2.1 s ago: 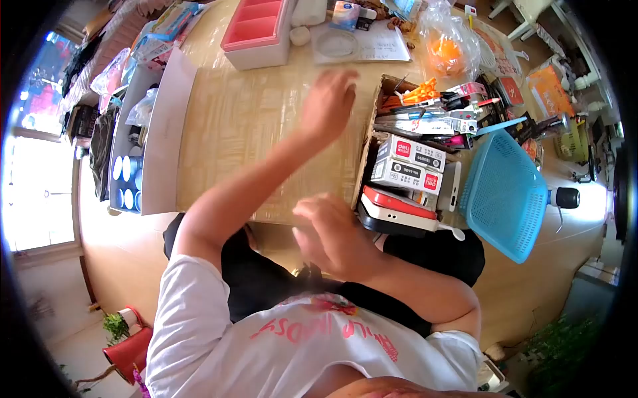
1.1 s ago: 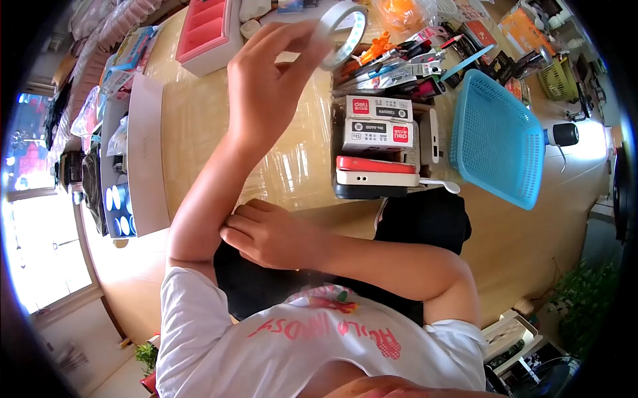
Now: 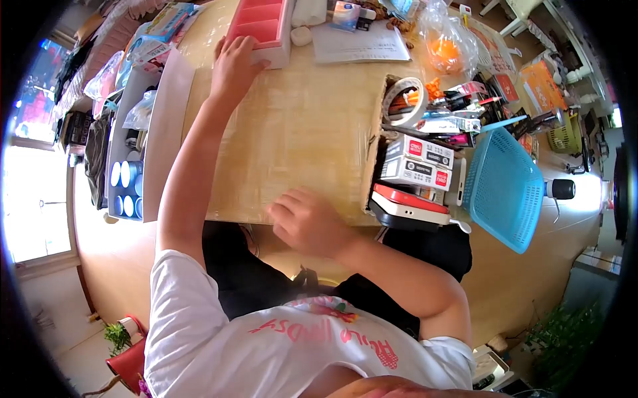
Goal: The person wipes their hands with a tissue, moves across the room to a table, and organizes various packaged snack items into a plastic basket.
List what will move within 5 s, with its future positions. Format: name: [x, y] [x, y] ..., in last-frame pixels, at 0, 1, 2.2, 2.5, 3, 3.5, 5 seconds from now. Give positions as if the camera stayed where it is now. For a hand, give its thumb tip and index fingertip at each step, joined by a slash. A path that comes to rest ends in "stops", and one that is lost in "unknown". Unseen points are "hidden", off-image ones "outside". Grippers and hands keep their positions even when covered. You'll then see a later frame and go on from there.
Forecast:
pink divided organizer box: [259, 25] [246, 154] [252, 160] stops
white tissue paper roll: [310, 12] [310, 12] [310, 12] [312, 6] [257, 33] [154, 72] [350, 66]
white tissue sheet: hidden hidden hidden hidden [295, 101] [378, 231] hidden
left hand: [264, 60]/[255, 46] [297, 258]/[280, 247] [300, 12]/[297, 6] [308, 16]/[294, 16] [257, 74]/[281, 97] [159, 74]/[181, 100] unknown
right hand: [280, 220]/[274, 212] [271, 173]/[286, 127] [277, 171]/[286, 144] [302, 142]/[312, 116] [354, 142]/[330, 105] [364, 277]/[377, 242] unknown

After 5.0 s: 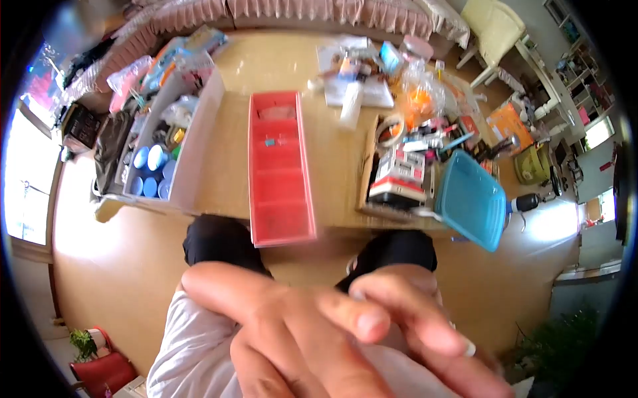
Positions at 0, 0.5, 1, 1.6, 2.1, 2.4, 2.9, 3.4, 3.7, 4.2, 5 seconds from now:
white tissue sheet: hidden [439, 396] [373, 386] [405, 383] [391, 383] [379, 374] [388, 378] [398, 379] [389, 377] [411, 383] outside
right hand: [478, 358]/[465, 372] [422, 352]/[395, 339] [419, 329]/[403, 317] [394, 318]/[382, 314] [392, 318]/[385, 320] [391, 310]/[387, 316] [389, 314]/[390, 323] [384, 308]/[390, 322] [387, 311]/[391, 323] [394, 318]/[396, 324] [351, 361]/[350, 356]

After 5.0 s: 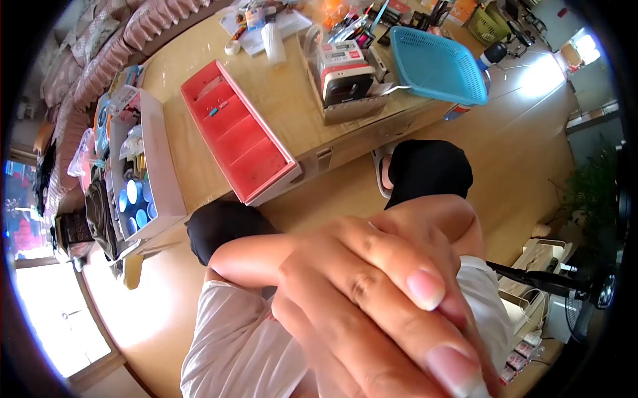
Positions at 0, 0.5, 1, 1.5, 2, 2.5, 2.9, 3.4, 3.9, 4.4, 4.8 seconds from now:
white tissue sheet: [477, 390] [493, 213] [463, 357] outside outside outside outside outside [559, 262] [570, 260] [593, 223]
left hand: [374, 384]/[431, 392] [457, 284]/[479, 208] [452, 340]/[468, 340] outside outside outside outside outside [541, 249]/[554, 231] [513, 155]/[510, 152] [509, 131]/[503, 126]
right hand: [366, 257]/[361, 251] [496, 256]/[493, 209] [476, 365]/[478, 345] outside outside outside outside unknown

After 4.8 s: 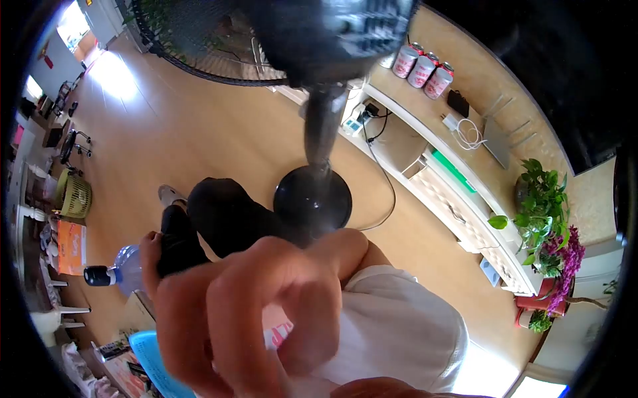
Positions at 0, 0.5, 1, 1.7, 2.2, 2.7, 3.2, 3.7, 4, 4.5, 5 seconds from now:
white tissue sheet: [229, 325] [181, 339] [112, 160] [106, 65] [111, 79] [99, 77] [92, 70] [90, 67] [89, 70] [79, 76] [71, 90]
left hand: [157, 232]/[157, 237] [126, 189]/[132, 199] [133, 151]/[137, 145] [99, 122]/[99, 129] [95, 111]/[96, 118] [88, 107]/[88, 110] [84, 96]/[84, 101] [80, 92]/[79, 96] [77, 94]/[76, 97] [74, 94]/[74, 98] [62, 108]/[61, 111]
right hand: [300, 392]/[255, 390] [61, 255]/[57, 258] [65, 106]/[62, 121] [125, 60]/[126, 59] [121, 79]/[122, 79] [105, 78]/[107, 78] [99, 71]/[100, 71] [96, 68]/[98, 68] [94, 71]/[95, 70] [82, 77]/[81, 77] [72, 89]/[71, 90]

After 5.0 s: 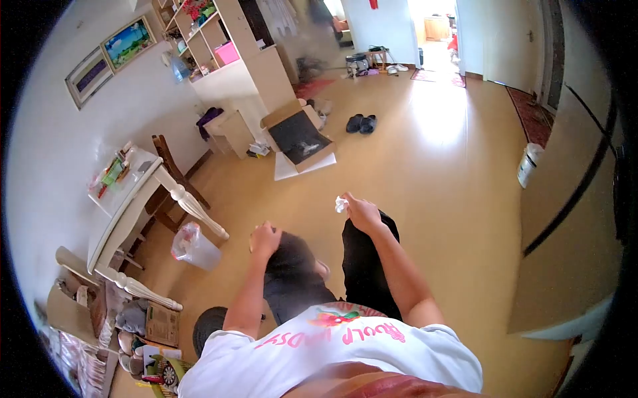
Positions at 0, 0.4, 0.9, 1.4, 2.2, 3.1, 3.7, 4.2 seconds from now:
white tissue sheet: [341, 204] [303, 181] [265, 179] [238, 194] [185, 223] hidden hidden hidden
left hand: [278, 228]/[271, 229] [267, 205]/[262, 207] [262, 183]/[257, 177] [235, 193]/[231, 196] [208, 218]/[210, 220] [219, 236]/[219, 246] [230, 320]/[233, 332] outside
right hand: [348, 206]/[345, 198] [312, 181]/[307, 176] [269, 170]/[267, 171] [238, 188]/[235, 186] [244, 186]/[240, 181] [250, 205]/[257, 209] [227, 248]/[228, 246] [241, 308]/[244, 305]

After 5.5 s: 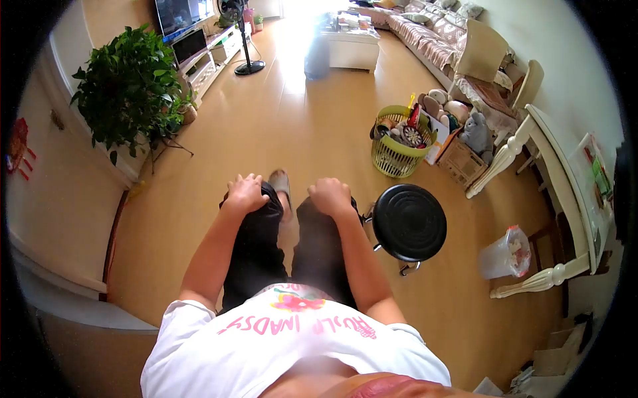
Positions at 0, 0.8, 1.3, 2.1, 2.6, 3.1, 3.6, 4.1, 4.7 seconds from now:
left hand: [265, 197]/[257, 181] [265, 119]/[260, 121] [258, 92]/[255, 93] [256, 64]/[252, 66] [260, 53]/[256, 54] [262, 44]/[258, 46] [267, 38]/[263, 41] [269, 32]/[266, 33] [273, 26]/[270, 28]
right hand: [314, 187]/[321, 192] [312, 120]/[318, 117] [299, 84]/[306, 84] [286, 57]/[287, 53] [289, 43]/[289, 45] [282, 40]/[284, 43] [286, 30]/[289, 34] [285, 30]/[288, 33] [288, 22]/[288, 23]

